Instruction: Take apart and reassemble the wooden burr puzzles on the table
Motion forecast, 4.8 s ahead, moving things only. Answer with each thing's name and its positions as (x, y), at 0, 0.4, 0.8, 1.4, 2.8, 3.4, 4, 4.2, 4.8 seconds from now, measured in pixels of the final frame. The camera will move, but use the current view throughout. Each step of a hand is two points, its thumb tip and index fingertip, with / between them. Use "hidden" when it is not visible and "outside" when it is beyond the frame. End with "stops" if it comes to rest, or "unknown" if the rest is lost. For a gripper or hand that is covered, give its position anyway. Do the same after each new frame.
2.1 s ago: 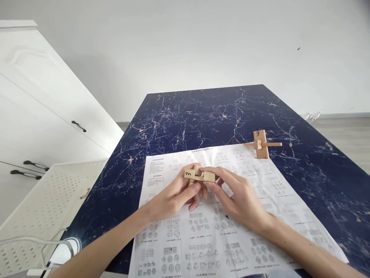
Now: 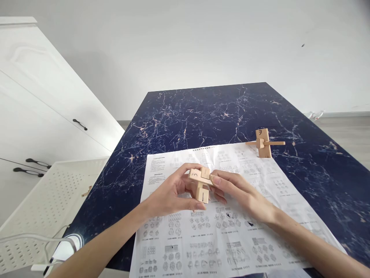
pale notched wooden block marked 1: (203, 186) (203, 186) (183, 158) (190, 163) (196, 171) (200, 177) stops
pale notched wooden block marked 2: (197, 185) (197, 185) (197, 185) (206, 173) (210, 172) (208, 172) (207, 175) (206, 176) (205, 172)
pale notched wooden block marked 3: (202, 178) (201, 178) (182, 153) (188, 157) (194, 162) (196, 169) (196, 171) (196, 171) (195, 168)
left hand: (207, 211)/(206, 171) (206, 211)/(204, 172) (189, 167)/(185, 154) (197, 177)/(187, 153) (203, 186)/(194, 156) (206, 192)/(200, 162) (206, 196)/(200, 163) (206, 197)/(201, 164) (205, 194)/(200, 161)
right hand: (211, 176)/(217, 200) (210, 175)/(216, 198) (204, 184)/(206, 180) (204, 188)/(203, 160) (213, 177)/(207, 169) (214, 177)/(208, 170) (215, 178)/(208, 172) (214, 180)/(207, 174) (212, 179)/(210, 164)

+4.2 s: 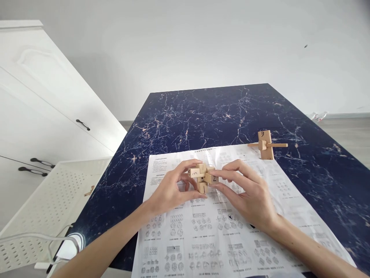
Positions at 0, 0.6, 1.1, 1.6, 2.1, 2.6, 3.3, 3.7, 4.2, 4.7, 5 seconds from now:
pale notched wooden block marked 1: (202, 180) (202, 178) (203, 187) (206, 194) (205, 187) (207, 192) (222, 153) (244, 150) stops
pale notched wooden block marked 2: (209, 177) (208, 173) (209, 180) (207, 182) (205, 176) (206, 188) (222, 153) (244, 150) stops
pale notched wooden block marked 3: (198, 172) (197, 169) (204, 177) (211, 182) (207, 176) (204, 186) (222, 153) (244, 150) stops
left hand: (209, 198)/(204, 165) (207, 195)/(202, 162) (207, 210)/(210, 171) (210, 225)/(218, 177) (209, 211)/(209, 170) (212, 215)/(212, 172) (204, 182)/(199, 159) (202, 177)/(199, 163) (203, 177)/(201, 169) (200, 175)/(199, 173) (199, 176)/(199, 176)
right hand: (216, 181)/(209, 176) (215, 180)/(213, 165) (208, 186)/(203, 174) (211, 193)/(199, 178) (213, 183)/(212, 176) (214, 183)/(226, 201) (232, 154)/(227, 174) (240, 148)/(237, 156) (231, 155)/(229, 162) (276, 137)/(274, 141) (271, 139)/(280, 134)

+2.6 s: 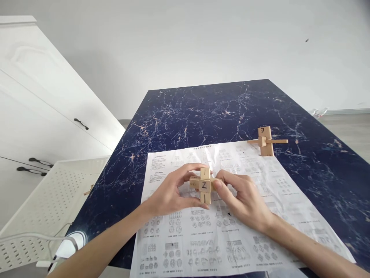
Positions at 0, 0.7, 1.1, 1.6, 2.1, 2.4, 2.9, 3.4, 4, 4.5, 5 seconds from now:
pale notched wooden block marked 1: (205, 189) (221, 150) (242, 147) stops
pale notched wooden block marked 2: (205, 185) (221, 150) (242, 147) stops
pale notched wooden block marked 3: (203, 184) (221, 150) (243, 147) stops
flat slotted wooden piece marked 1: (265, 141) (265, 141) (265, 141) (265, 141) (265, 141) (265, 141) (261, 142) (280, 133) (217, 176) (200, 188) (191, 181)
flat slotted wooden piece marked 2: (271, 141) (271, 141) (271, 141) (271, 141) (271, 141) (271, 141) (267, 142) (282, 134) (212, 176) (199, 187) (192, 177)
flat slotted wooden piece marked 3: (266, 141) (266, 141) (266, 141) (266, 141) (266, 141) (266, 141) (262, 141) (282, 133) (215, 170) (198, 184) (187, 175)
left hand: (211, 212)/(210, 170) (202, 180)/(197, 156) (200, 174)/(197, 160) (201, 174)/(199, 166) (198, 173)/(198, 171) (197, 174)/(198, 174) (196, 175)/(198, 176) (196, 174)/(197, 176) (205, 194)/(198, 160) (211, 217)/(202, 163) (202, 207)/(197, 163)
right hand: (212, 181)/(225, 198) (230, 150)/(226, 171) (239, 144)/(235, 153) (229, 152)/(227, 159) (275, 132)/(274, 137) (271, 136)/(280, 130) (266, 135)/(268, 139) (298, 120)/(286, 137) (227, 166)/(222, 166) (206, 185)/(202, 176) (206, 181)/(202, 183)

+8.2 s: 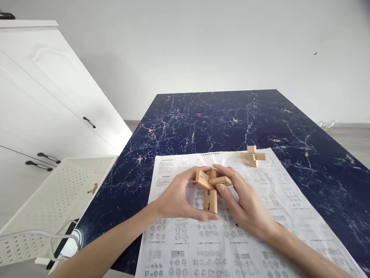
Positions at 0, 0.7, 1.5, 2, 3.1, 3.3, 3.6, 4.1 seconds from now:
flat slotted wooden piece marked 1: (203, 181) (200, 174) (220, 172) hidden (216, 169) stops
flat slotted wooden piece marked 2: (216, 181) (212, 172) (201, 166) (204, 175) (212, 177) (213, 176) (219, 174) (222, 162)
flat slotted wooden piece marked 3: (210, 194) (208, 186) (201, 176) (205, 183) (212, 199) (212, 199) (209, 196) (207, 214)
left hand: (220, 225)/(216, 175) (217, 210)/(209, 167) (211, 192)/(201, 159) (217, 207)/(208, 166) (221, 232)/(219, 176) (221, 233)/(219, 173) (218, 214)/(220, 167) (217, 216)/(233, 206)
right hand: (219, 185)/(213, 168) (217, 186)/(218, 170) (221, 174)/(222, 168) (221, 180)/(217, 169) (222, 177)/(222, 179) (222, 176)/(221, 179) (220, 177)/(220, 180) (231, 164)/(231, 171)

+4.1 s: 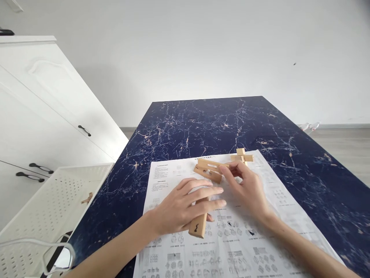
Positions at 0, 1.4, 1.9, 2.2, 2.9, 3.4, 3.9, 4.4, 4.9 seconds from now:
flat slotted wooden piece marked 1: (207, 174) (207, 174) (191, 191) (184, 182) (179, 174) (159, 165) stops
flat slotted wooden piece marked 2: (213, 165) (208, 179) (197, 187) (190, 178) (183, 171) (163, 162) stops
flat slotted wooden piece marked 3: (200, 215) (186, 182) (184, 192) hidden hidden hidden (152, 171) stops
left hand: (211, 217)/(225, 206) (198, 183)/(194, 163) (208, 203)/(202, 173) (203, 188)/(194, 168) (192, 177)/(184, 163) (171, 162)/(161, 153) (196, 184)/(199, 178) (194, 182)/(196, 179) (193, 180)/(195, 179)
right hand: (222, 167)/(223, 174) (216, 177)/(212, 178) (209, 188)/(202, 190) (209, 188)/(204, 189) (210, 187)/(204, 189) (210, 187)/(204, 189) (210, 186)/(205, 187) (227, 163)/(235, 151) (229, 160)/(231, 153)

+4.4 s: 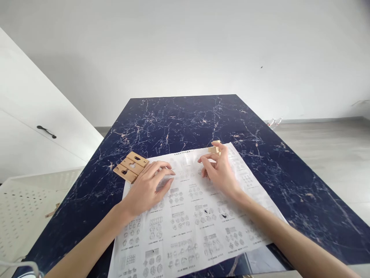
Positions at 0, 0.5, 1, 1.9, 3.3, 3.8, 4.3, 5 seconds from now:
pale notched wooden block marked 1: (216, 151) (212, 148) (188, 163) (174, 180) (173, 182) (174, 180) (172, 179) (171, 184)
pale notched wooden block marked 2: (216, 151) (212, 148) (188, 163) (174, 177) (173, 178) (173, 179) (178, 186) (178, 186)
pale notched wooden block marked 3: (214, 151) (211, 148) (189, 163) (175, 179) (175, 182) (174, 182) (170, 186) (173, 185)
left hand: (170, 180)/(173, 177) (170, 178)/(173, 177) (174, 180)/(173, 167) (184, 195)/(175, 160) (182, 193)/(179, 168) (183, 194)/(181, 172) (187, 197)/(184, 173) (175, 174)/(186, 176)
right hand: (202, 159)/(209, 146) (203, 155)/(206, 149) (195, 161)/(196, 173) (183, 181)/(182, 176) (184, 187)/(184, 181) (182, 188)/(184, 182) (181, 191)/(178, 181) (182, 191)/(177, 183)

